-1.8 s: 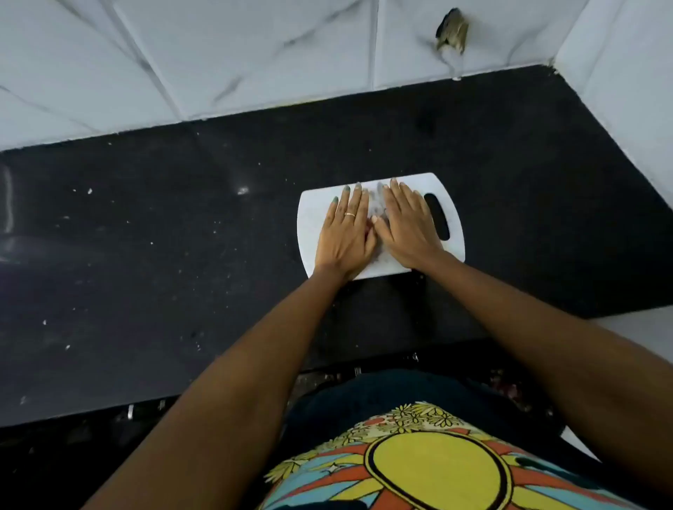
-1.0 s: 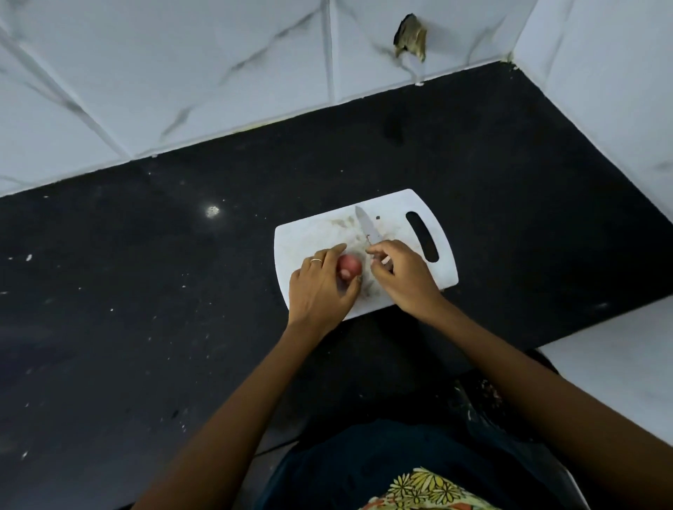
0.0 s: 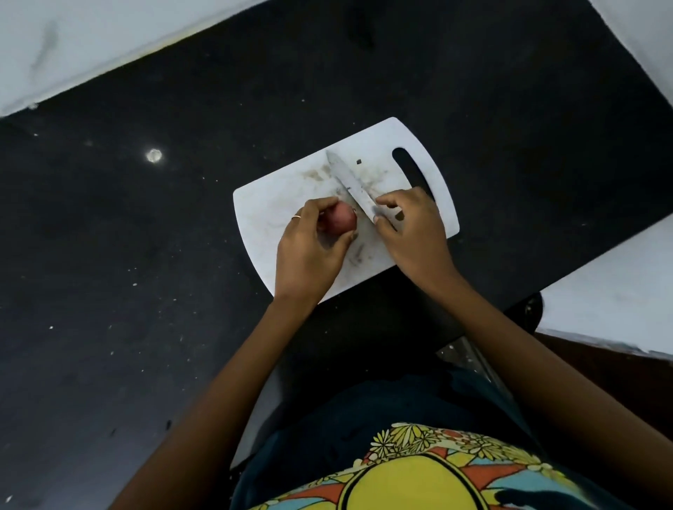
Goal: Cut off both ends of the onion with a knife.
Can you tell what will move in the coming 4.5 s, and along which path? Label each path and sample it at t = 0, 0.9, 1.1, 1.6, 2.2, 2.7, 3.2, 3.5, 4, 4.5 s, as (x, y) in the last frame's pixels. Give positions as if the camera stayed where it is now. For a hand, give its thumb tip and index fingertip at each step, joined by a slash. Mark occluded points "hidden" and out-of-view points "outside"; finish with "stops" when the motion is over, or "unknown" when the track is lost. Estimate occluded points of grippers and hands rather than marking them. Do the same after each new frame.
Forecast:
red onion: (339, 219) (342, 205) (342, 200) (344, 200) (341, 197) (342, 192) (343, 191) (342, 191) (342, 190) (340, 196)
black-handled knife: (368, 204) (380, 190) (375, 196) (373, 204) (366, 197) (367, 197) (370, 201) (375, 211) (369, 207) (363, 196)
left hand: (354, 234)/(335, 201) (358, 217)/(334, 188) (356, 212)/(333, 179) (354, 215)/(334, 179) (353, 208)/(332, 178) (357, 204)/(337, 173) (355, 198)/(340, 171) (357, 201)/(339, 170) (355, 199)/(339, 171) (357, 208)/(337, 179)
right hand: (377, 215)/(377, 201) (381, 196)/(388, 212) (374, 200)/(378, 214) (383, 218)/(376, 216) (371, 212)/(370, 213) (379, 216)/(372, 209) (379, 220)/(374, 211) (387, 226)/(380, 218) (380, 226)/(377, 217) (367, 226)/(371, 209)

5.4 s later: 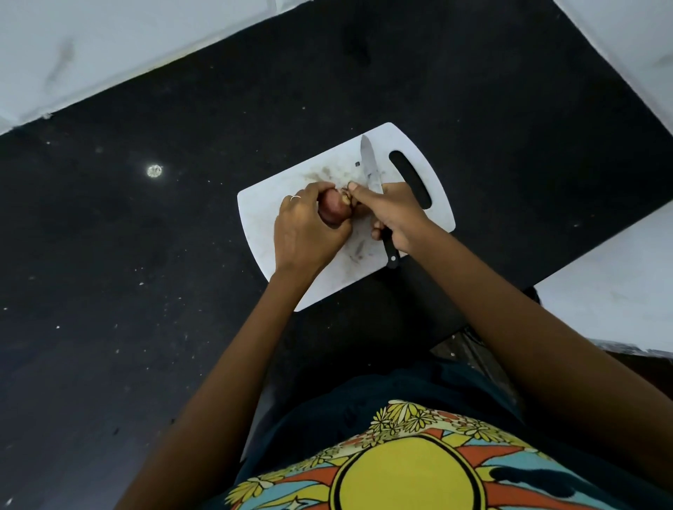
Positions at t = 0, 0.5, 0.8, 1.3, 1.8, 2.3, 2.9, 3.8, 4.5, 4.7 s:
red onion: (334, 205) (335, 203) (336, 207) (334, 206) (333, 199) (330, 195) (333, 195) (334, 193) (322, 210) (315, 215)
black-handled knife: (379, 200) (379, 182) (407, 175) (369, 193) (377, 202) (359, 198) (361, 198) (358, 203) stops
onion root end: (346, 197) (340, 177) (375, 182) (386, 186) stops
left hand: (348, 216)/(331, 187) (352, 215)/(332, 183) (349, 223)/(336, 187) (350, 213)/(332, 191) (343, 215)/(328, 177) (342, 206)/(322, 178) (347, 201)/(331, 178) (350, 200)/(329, 177) (336, 223)/(313, 198) (328, 226)/(305, 201)
right hand: (349, 184)/(355, 200) (348, 180)/(352, 185) (379, 180)/(384, 181) (348, 189)/(350, 203) (349, 201)/(354, 204) (366, 201)/(364, 210) (372, 212)/(368, 209) (367, 224)/(365, 216) (362, 218)/(361, 207) (361, 219)/(362, 208)

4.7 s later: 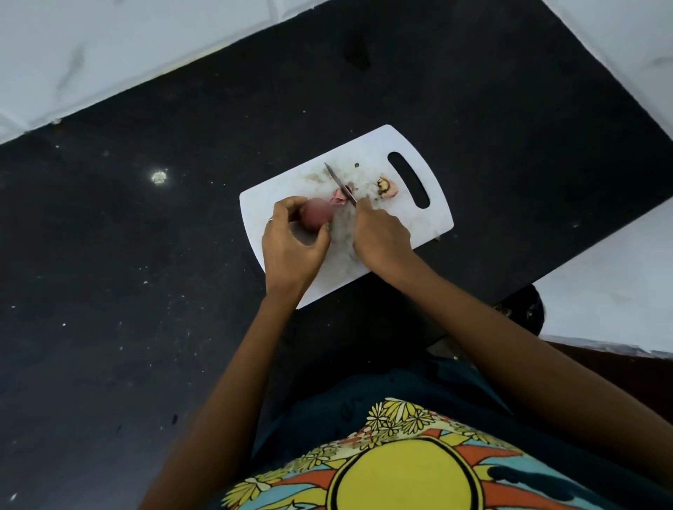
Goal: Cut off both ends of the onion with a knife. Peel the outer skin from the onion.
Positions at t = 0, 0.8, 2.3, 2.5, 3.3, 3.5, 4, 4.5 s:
red onion: (316, 215) (320, 208) (288, 179) (299, 184) (319, 196) (331, 201) (354, 206) (357, 203)
black-handled knife: (353, 201) (370, 194) (324, 228) (334, 229) stops
onion tip with pink skin: (342, 195) (342, 195) (342, 195) (345, 205) (356, 235) (369, 250) (396, 283) (396, 283)
left hand: (328, 224)/(305, 201) (337, 219)/(313, 191) (308, 188)/(278, 163) (317, 198)/(291, 170) (338, 210)/(314, 178) (350, 213)/(324, 181) (371, 222)/(346, 187) (376, 216)/(349, 183)
right hand: (360, 218)/(361, 207) (336, 184)/(343, 200) (317, 231)/(323, 218) (316, 229)/(330, 217) (362, 242)/(362, 233) (389, 256)/(377, 248) (403, 252)/(379, 229) (408, 244)/(392, 231)

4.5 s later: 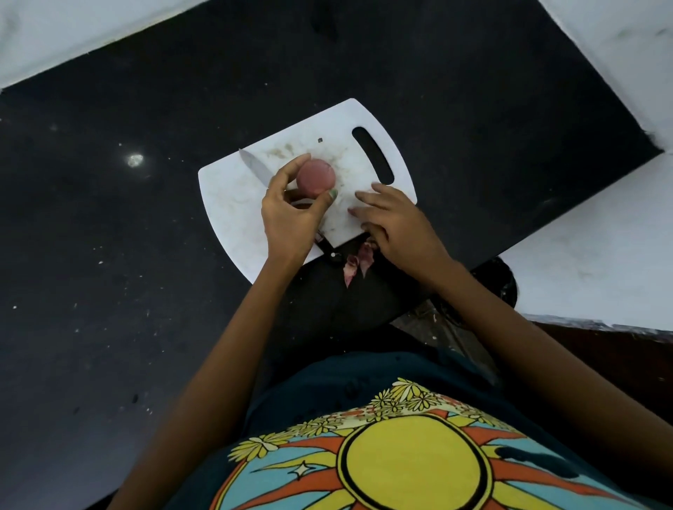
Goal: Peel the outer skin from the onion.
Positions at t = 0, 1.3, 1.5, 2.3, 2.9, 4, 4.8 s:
red onion: (316, 178) (294, 127) (309, 138) (347, 181) (361, 192) (355, 190) (351, 191)
white cutting board: (308, 193) (272, 139) stops
piece of pink onion skin: hidden hidden hidden hidden hidden (380, 196) (375, 211)
left hand: (335, 192)/(307, 158) (310, 144)/(284, 110) (325, 161)/(302, 117) (358, 204)/(345, 172) (369, 211)/(356, 184) (360, 207)/(358, 180) (352, 194)/(348, 185)
right hand: (371, 221)/(356, 208) (325, 171)/(311, 155) (330, 134)/(322, 130) (360, 187)/(352, 163) (381, 191)/(372, 176) (386, 182)/(381, 183) (371, 180)/(368, 174)

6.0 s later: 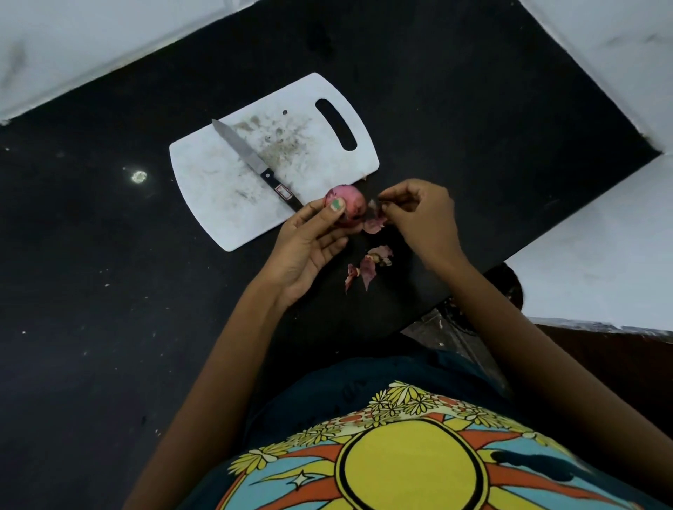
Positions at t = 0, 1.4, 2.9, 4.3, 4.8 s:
left hand: (341, 205)/(344, 202) (328, 201)/(340, 202) (327, 193)/(342, 198) (343, 224)/(343, 191) (343, 224)/(345, 196)
right hand: (388, 205)/(379, 196) (354, 208)/(352, 181) (358, 191)/(353, 186) (362, 207)/(359, 199) (368, 206)/(362, 202)

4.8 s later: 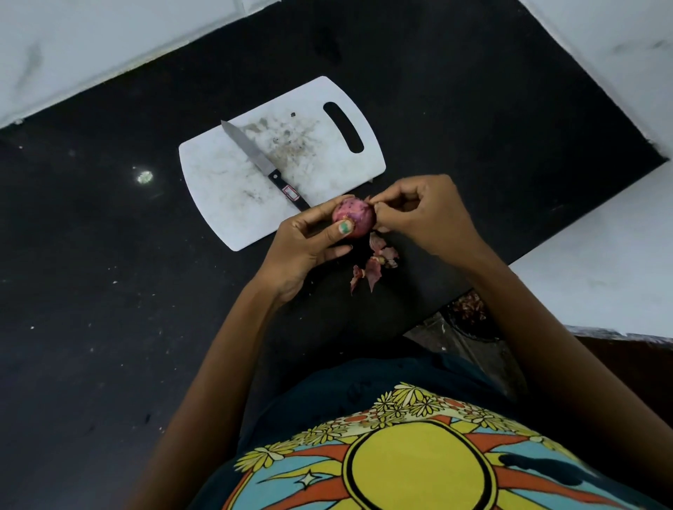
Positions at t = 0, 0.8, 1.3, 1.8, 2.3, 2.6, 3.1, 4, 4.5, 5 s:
red onion: (353, 217) (352, 214) (354, 212) (356, 207) (352, 209) (351, 212) (349, 212) (354, 209) (355, 213) (344, 207)
left hand: (350, 225)/(353, 197) (347, 219)/(349, 201) (349, 217)/(352, 199) (347, 214)/(357, 203) (348, 215)/(350, 198) (349, 220)/(349, 199) (346, 218)/(347, 200) (352, 221)/(352, 196) (352, 226)/(351, 203) (357, 226)/(337, 195)
right hand: (375, 207)/(369, 204) (374, 199)/(368, 196) (385, 188)/(379, 198) (385, 206)/(384, 209) (357, 212)/(361, 191) (359, 216)/(361, 194) (361, 214)/(359, 197) (360, 215)/(365, 196) (384, 216)/(375, 203) (366, 208)/(367, 204)

